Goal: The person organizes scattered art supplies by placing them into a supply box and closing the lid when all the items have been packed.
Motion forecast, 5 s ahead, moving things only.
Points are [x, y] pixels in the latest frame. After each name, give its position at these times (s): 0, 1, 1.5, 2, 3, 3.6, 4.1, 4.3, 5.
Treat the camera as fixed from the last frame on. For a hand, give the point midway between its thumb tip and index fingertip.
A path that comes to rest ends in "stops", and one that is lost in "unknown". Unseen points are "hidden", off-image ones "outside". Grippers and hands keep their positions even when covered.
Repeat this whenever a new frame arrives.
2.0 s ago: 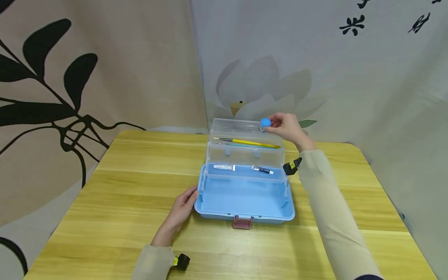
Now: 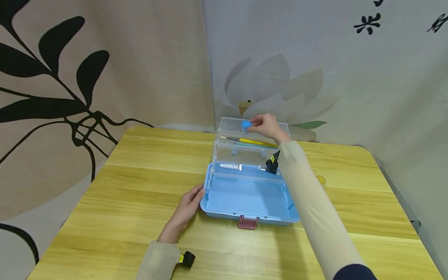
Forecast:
small paint jar with yellow cap: [321, 180] [321, 180] [321, 180] [321, 180] [321, 174] [309, 143] [288, 125] [281, 123] [271, 126]
right hand: [245, 127] [280, 135] [311, 149] [319, 174] [315, 174] [304, 145] [283, 127] [277, 126] [268, 128]

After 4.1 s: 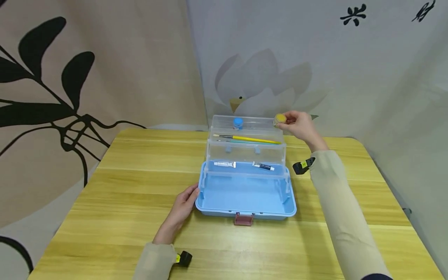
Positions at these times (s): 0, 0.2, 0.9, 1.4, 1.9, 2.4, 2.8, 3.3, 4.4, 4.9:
small paint jar with yellow cap: [279, 121] [272, 119] [263, 122] [259, 123] stops
right hand: [275, 123] [269, 122] [260, 124] [256, 125] [255, 125] [256, 126] [256, 127] [256, 125] [276, 117] [279, 135]

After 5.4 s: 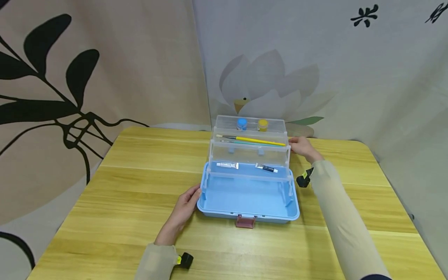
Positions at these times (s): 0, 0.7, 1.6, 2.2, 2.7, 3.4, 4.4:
right hand: [282, 144] [280, 146] [282, 140] [288, 138] [291, 141] [297, 150] [301, 180]

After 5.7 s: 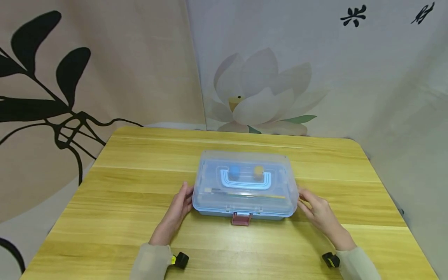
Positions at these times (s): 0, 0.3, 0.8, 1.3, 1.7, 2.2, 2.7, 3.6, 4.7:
left hand: [189, 183] [194, 186] [196, 186] [196, 186] [196, 186] [196, 186] [196, 186] [196, 186] [207, 200]
right hand: [290, 197] [290, 197] [288, 198] [292, 209] [257, 227] [243, 230] [244, 227] [254, 206] [269, 201]

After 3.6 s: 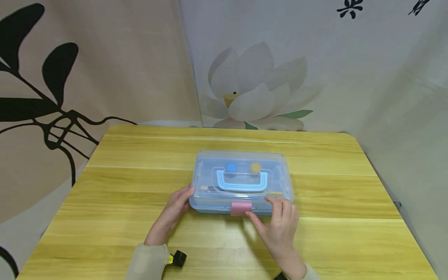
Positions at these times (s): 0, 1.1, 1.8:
left hand: [193, 185] [205, 199] [204, 201]
right hand: [252, 204] [268, 198] [265, 199]

